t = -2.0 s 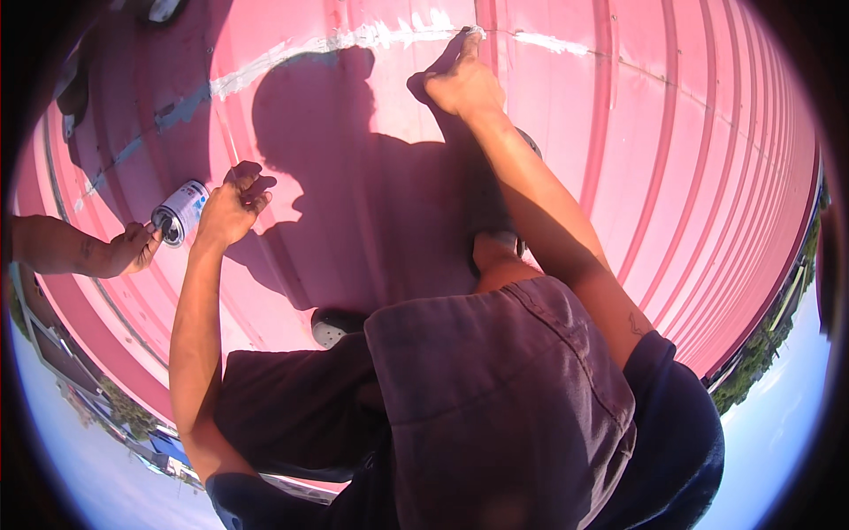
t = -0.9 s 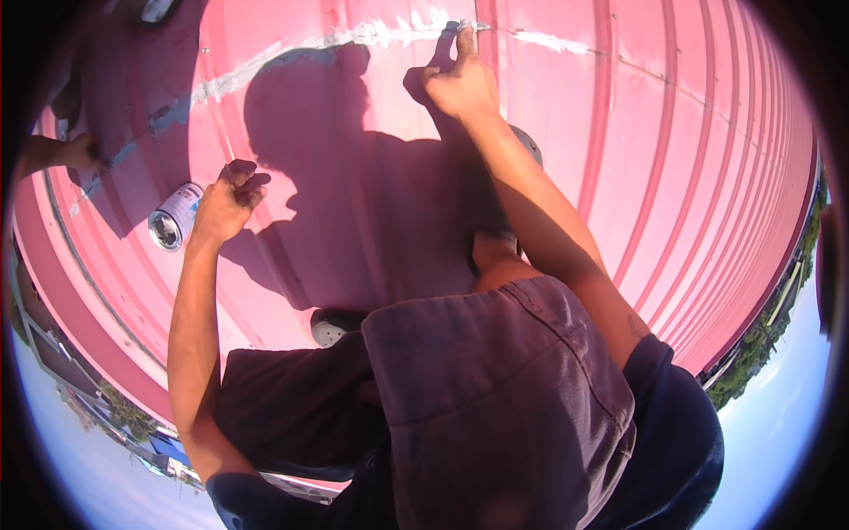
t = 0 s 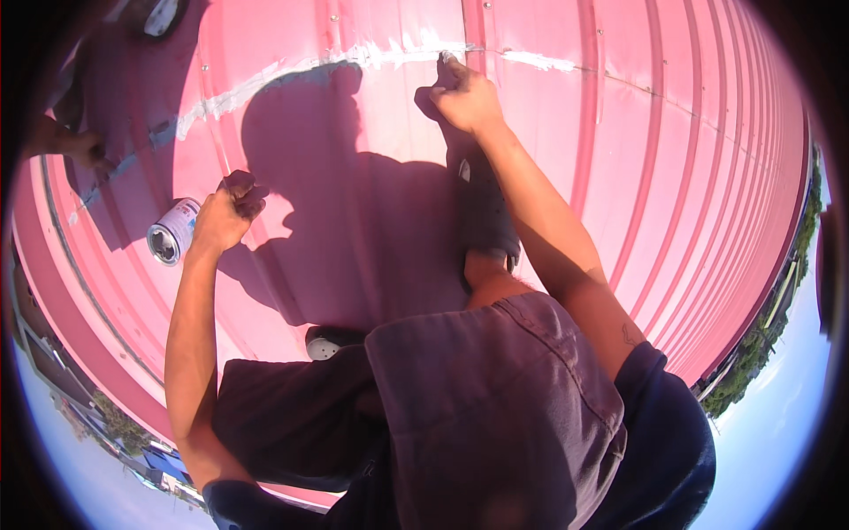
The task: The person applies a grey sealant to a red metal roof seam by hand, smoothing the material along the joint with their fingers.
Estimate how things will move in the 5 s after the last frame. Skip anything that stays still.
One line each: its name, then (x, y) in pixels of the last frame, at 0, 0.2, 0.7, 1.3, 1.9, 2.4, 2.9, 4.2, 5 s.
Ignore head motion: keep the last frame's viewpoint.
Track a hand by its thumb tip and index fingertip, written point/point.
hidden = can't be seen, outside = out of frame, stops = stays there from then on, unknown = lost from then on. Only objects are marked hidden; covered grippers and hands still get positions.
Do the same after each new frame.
right hand: (437, 89)/(448, 61) (462, 74)/(460, 60) (461, 67)/(458, 56) (462, 67)/(453, 52) (443, 99)/(453, 47) (428, 105)/(450, 53) (427, 105)/(466, 54) (435, 102)/(465, 53) (448, 100)/(450, 67)

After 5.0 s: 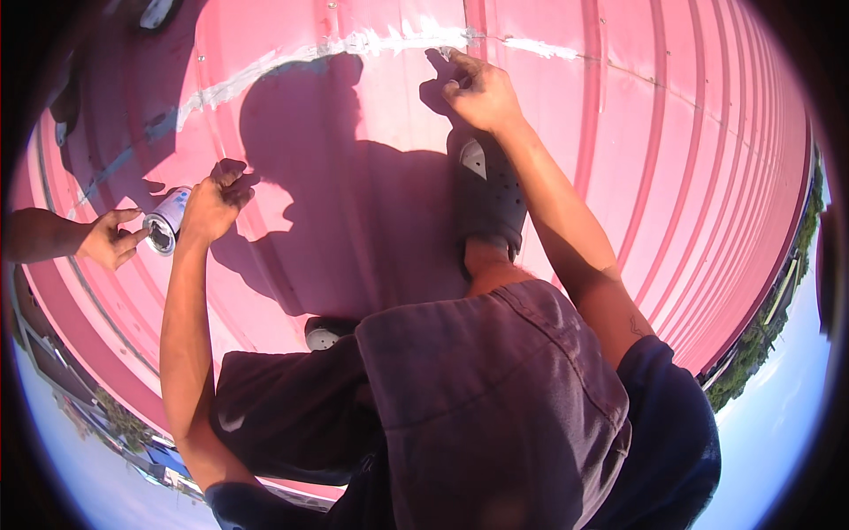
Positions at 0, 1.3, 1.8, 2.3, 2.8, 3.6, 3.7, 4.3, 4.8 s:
right hand: (450, 87)/(452, 55) (483, 63)/(478, 34) (490, 71)/(486, 37) (486, 81)/(488, 39) (483, 79)/(497, 41) (473, 78)/(493, 36) (473, 79)/(490, 39) (466, 82)/(481, 42) (459, 86)/(469, 51)

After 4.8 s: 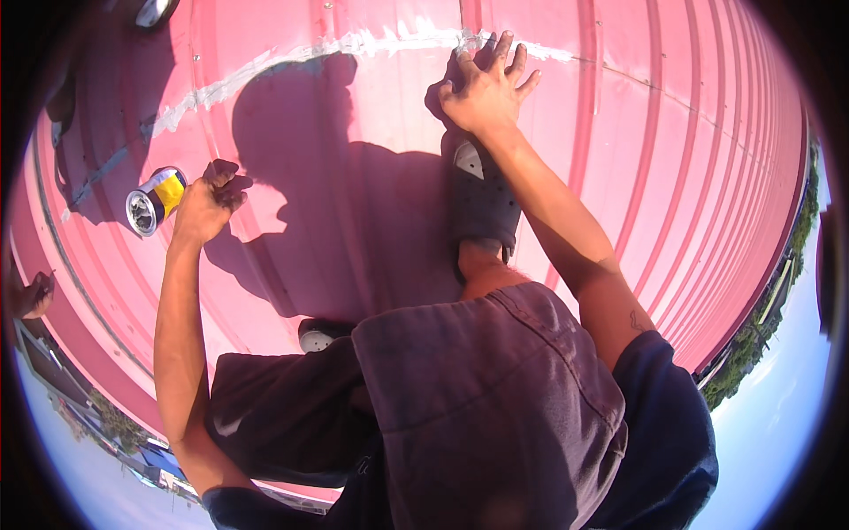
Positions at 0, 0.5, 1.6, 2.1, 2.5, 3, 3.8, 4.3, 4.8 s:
right hand: (452, 87)/(462, 52) (458, 70)/(462, 34) (485, 76)/(473, 41) (493, 69)/(486, 38) (473, 73)/(464, 41) (510, 75)/(504, 44) (492, 55)/(488, 54) (486, 57)/(490, 48) (491, 67)/(501, 32)

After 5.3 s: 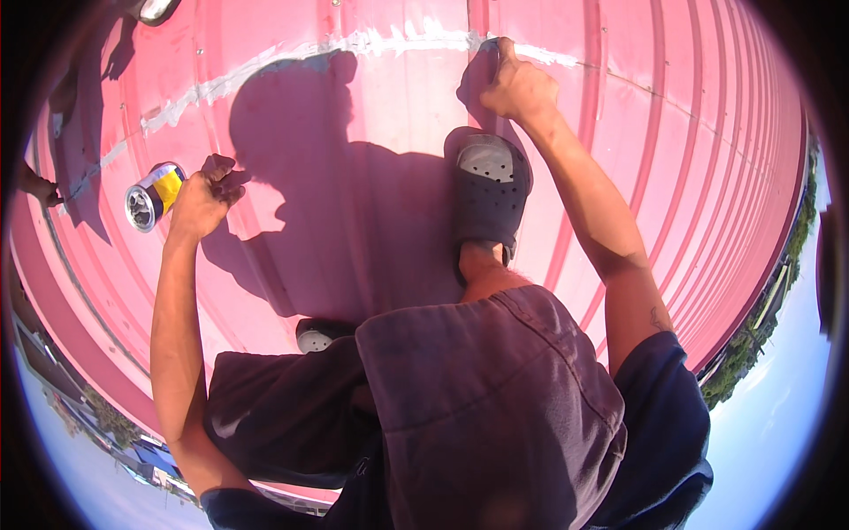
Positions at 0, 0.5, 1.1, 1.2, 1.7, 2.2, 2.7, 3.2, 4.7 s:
left hand: (234, 195)/(225, 173) (235, 194)/(232, 174) (236, 196)/(231, 175) (237, 195)/(232, 173) (228, 199)/(218, 178) (223, 200)/(214, 178) (215, 195)/(208, 175) (217, 191)/(212, 170) (227, 188)/(220, 165)
right hand: (491, 89)/(504, 47) (488, 105)/(504, 52) (489, 100)/(503, 46) (491, 98)/(503, 44) (502, 94)/(502, 41) (487, 95)/(518, 51) (506, 90)/(502, 47) (511, 75)/(502, 30) (466, 91)/(505, 53)

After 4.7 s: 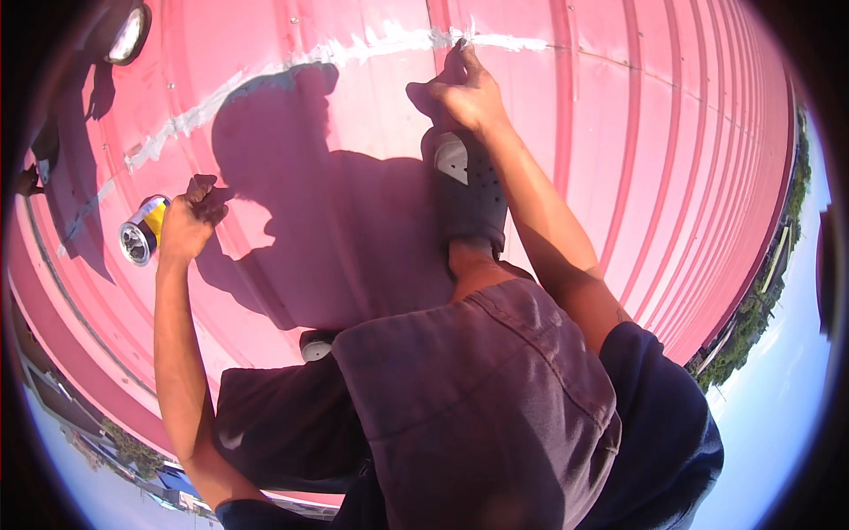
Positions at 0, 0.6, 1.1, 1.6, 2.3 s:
right hand: (437, 88)/(472, 44) (429, 77)/(469, 38) (406, 93)/(447, 42) (410, 103)/(439, 52) (475, 73)/(483, 47)

